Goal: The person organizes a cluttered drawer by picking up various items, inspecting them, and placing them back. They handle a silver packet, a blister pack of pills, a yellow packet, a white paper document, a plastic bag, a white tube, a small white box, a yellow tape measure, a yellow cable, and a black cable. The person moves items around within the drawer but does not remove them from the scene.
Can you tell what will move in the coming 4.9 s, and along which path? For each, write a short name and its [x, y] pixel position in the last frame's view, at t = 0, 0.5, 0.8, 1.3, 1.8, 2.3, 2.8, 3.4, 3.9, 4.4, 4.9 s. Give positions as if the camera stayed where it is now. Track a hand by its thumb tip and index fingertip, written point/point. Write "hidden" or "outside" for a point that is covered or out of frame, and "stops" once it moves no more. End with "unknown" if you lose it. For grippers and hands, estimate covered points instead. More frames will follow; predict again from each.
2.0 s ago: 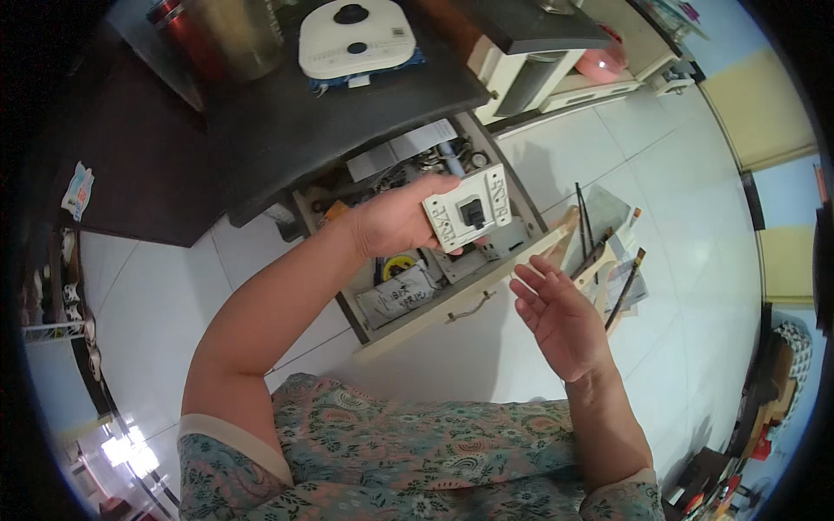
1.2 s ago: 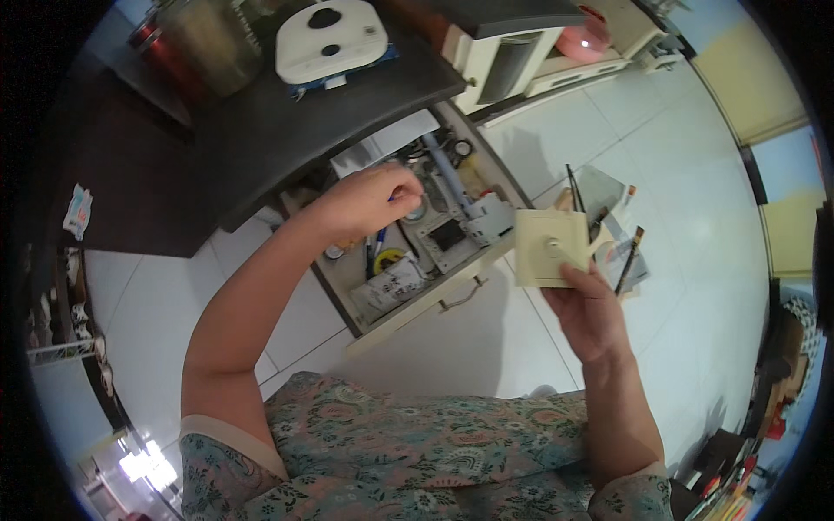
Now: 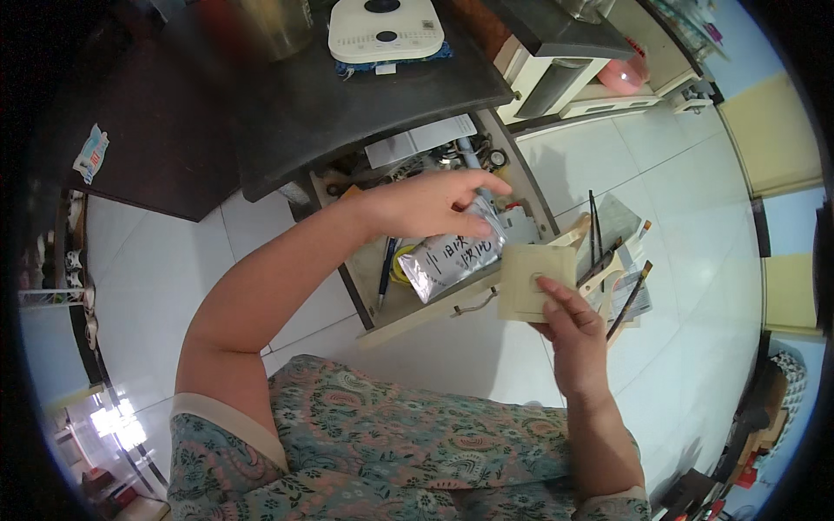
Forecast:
cream square switch plate: [537, 283] [521, 314] [533, 301] [524, 301] [531, 278] [517, 256] [495, 208] stops
silver foil packet with handwriting: [452, 257] [520, 280] [535, 267] [524, 261] [507, 250] [502, 231] [511, 242] [521, 260] [520, 263] [528, 269] [529, 274]
left hand: [488, 236]/[500, 198] [533, 293]/[558, 238] [501, 286]/[539, 221] [487, 279]/[520, 226] [487, 288]/[512, 231] [476, 263]/[496, 240] [485, 272]/[504, 214] [488, 280]/[525, 203] [489, 284]/[524, 206] [489, 291]/[522, 216] [495, 296]/[530, 216]
right hand: [551, 302]/[541, 280] [551, 296]/[534, 295] [564, 287]/[543, 285] [558, 291]/[535, 288] [550, 294]/[543, 277] [527, 284]/[537, 248] [568, 278]/[573, 258] [556, 285]/[547, 279] [556, 289]/[546, 284] [578, 289]/[546, 280] [567, 301]/[544, 288]

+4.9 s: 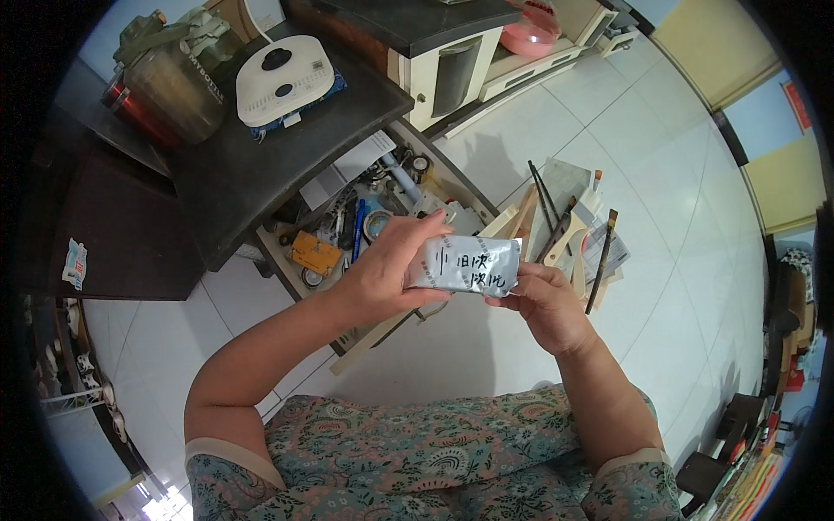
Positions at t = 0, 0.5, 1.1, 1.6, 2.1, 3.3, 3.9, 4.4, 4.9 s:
silver foil packet with handwriting: [465, 264] [468, 266] [476, 251] [424, 224] [405, 230] hidden [394, 253] stops
gold and silver pill blister packs: hidden hidden hidden [515, 238] [535, 256] [465, 245] [484, 262] [480, 252] [480, 252]
left hand: [441, 295]/[443, 210] [446, 300]/[447, 215] [430, 229]/[449, 240] [378, 207]/[390, 212] [367, 214]/[372, 205] [453, 241]/[450, 230] [463, 282]/[464, 263] [460, 275]/[459, 258] [457, 275]/[458, 259]
right hand: [512, 278]/[488, 272] [512, 282]/[494, 274] [521, 265]/[508, 271] [548, 244]/[533, 248] [541, 254]/[530, 249] [493, 276]/[486, 272] [528, 247]/[518, 245] [506, 265]/[515, 230] [503, 269]/[511, 232]

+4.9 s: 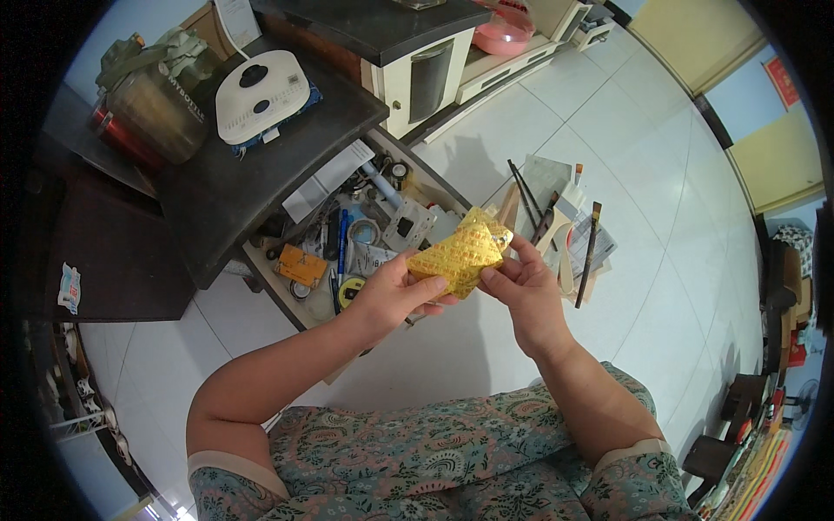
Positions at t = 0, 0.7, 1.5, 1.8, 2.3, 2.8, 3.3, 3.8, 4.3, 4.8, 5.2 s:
silver foil packet with handwriting: [375, 259] [375, 259] [375, 259] [390, 271] [387, 259] [407, 285] [434, 294] [435, 295] [429, 288] [432, 295] [423, 286]
gold and silver pill blister packs: [461, 254] [464, 264] [486, 270] [486, 267] [483, 272] [472, 286] [483, 283] [482, 295] [487, 284] [482, 292] [492, 277]
left hand: [440, 278]/[441, 263] [442, 279]/[450, 278] [354, 281]/[349, 244] [382, 293]/[398, 245] [382, 274]/[393, 232] [404, 298]/[427, 244] [425, 313]/[444, 250] [430, 317]/[445, 256] [435, 314]/[436, 251] [431, 320]/[444, 250] [423, 316]/[436, 240]
right hand: [485, 269]/[492, 232] [496, 257]/[485, 249] [503, 269]/[508, 250] [500, 267]/[502, 253] [497, 269]/[499, 252] [482, 282]/[490, 251] [495, 268]/[496, 253] [497, 278]/[495, 269] [505, 275]/[504, 264] [496, 277]/[499, 266] [512, 263]/[512, 254]

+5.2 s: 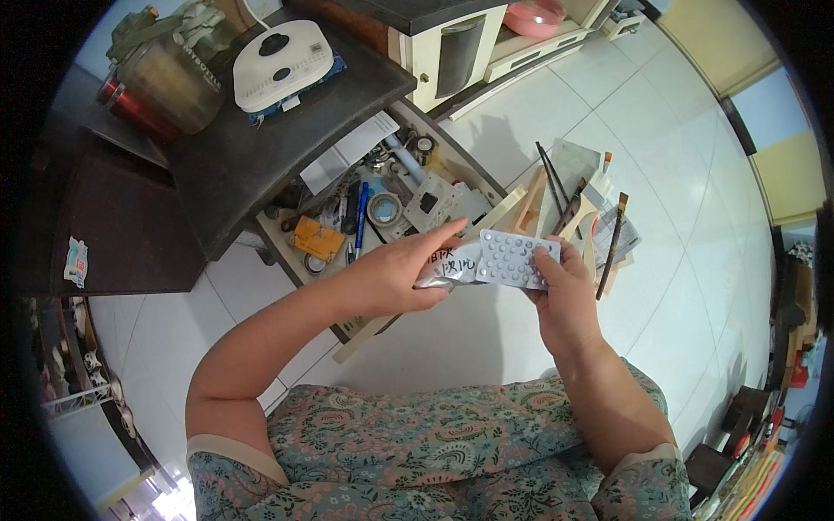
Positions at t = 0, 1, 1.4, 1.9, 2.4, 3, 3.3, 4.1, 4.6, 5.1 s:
silver foil packet with handwriting: [448, 266] [414, 278] [420, 275] [420, 266] [422, 261] [431, 256] [432, 256] [425, 253] [430, 266] [423, 287]
gold and silver pill blister packs: [517, 260] [459, 292] [472, 281] [479, 266] [483, 262] [495, 247] [497, 245] [492, 252] [491, 260] [476, 279]
left hand: [444, 297]/[461, 218] [406, 311]/[452, 248] [428, 327]/[458, 246] [423, 299]/[451, 230] [426, 290]/[451, 223] [440, 279]/[446, 212] [441, 281]/[447, 211] [436, 289]/[442, 222] [433, 299]/[445, 224] [430, 312]/[449, 265]
right hand: [539, 248]/[539, 239] [502, 311]/[498, 303] [502, 308]/[499, 299] [483, 301]/[499, 231] [492, 296]/[497, 231] [503, 277]/[518, 203] [505, 269]/[521, 204] [506, 272]/[517, 230] [496, 288]/[509, 238] [505, 291]/[503, 271]

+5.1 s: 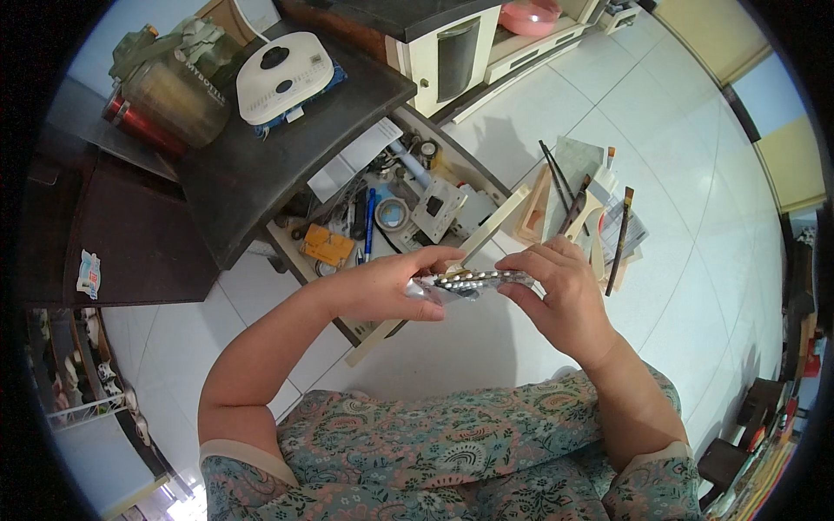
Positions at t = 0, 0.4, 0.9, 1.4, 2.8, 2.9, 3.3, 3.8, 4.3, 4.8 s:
silver foil packet with handwriting: [431, 289] [422, 295] [424, 297] [457, 299] [489, 283] [487, 281] [488, 275] [491, 226] [478, 176] outside
left hand: [438, 313]/[456, 266] [427, 320]/[445, 283] [431, 321]/[450, 285] [456, 307]/[450, 282] [485, 271]/[490, 254] [484, 276]/[489, 255] [477, 273]/[480, 246] [446, 217]/[459, 200] [417, 192]/[425, 170] [367, 213]/[369, 196]
right hand: [511, 290]/[509, 270] [518, 294]/[507, 282] [524, 297]/[510, 284] [503, 285]/[508, 271] [510, 277]/[502, 250] [503, 282]/[500, 248] [502, 276]/[503, 228] [534, 233]/[534, 196] [511, 188]/[510, 171] outside

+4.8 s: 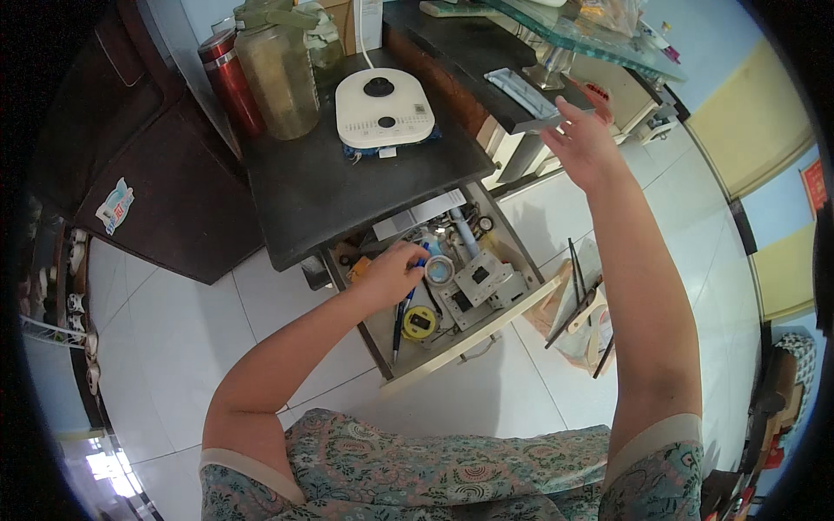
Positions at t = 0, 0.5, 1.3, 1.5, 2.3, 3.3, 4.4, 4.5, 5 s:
white paper booklet: [418, 214] [427, 209] [505, 267] [518, 266] [535, 334] [528, 324] [544, 311] [546, 311] [531, 313]
left hand: [423, 263]/[426, 248] [420, 226]/[393, 202] [452, 291]/[456, 275] [481, 291]/[486, 277] [522, 330]/[535, 333] [495, 302]/[493, 308] [509, 353]/[534, 335] [502, 355]/[532, 342] [495, 299]/[502, 278]
right hand: [558, 102]/[563, 109] [558, 315]/[552, 301] [536, 324]/[524, 314] [565, 302]/[546, 292] [562, 318]/[534, 311] [570, 315]/[524, 313] [587, 302]/[548, 292] [591, 302]/[548, 293] [562, 309]/[538, 300]

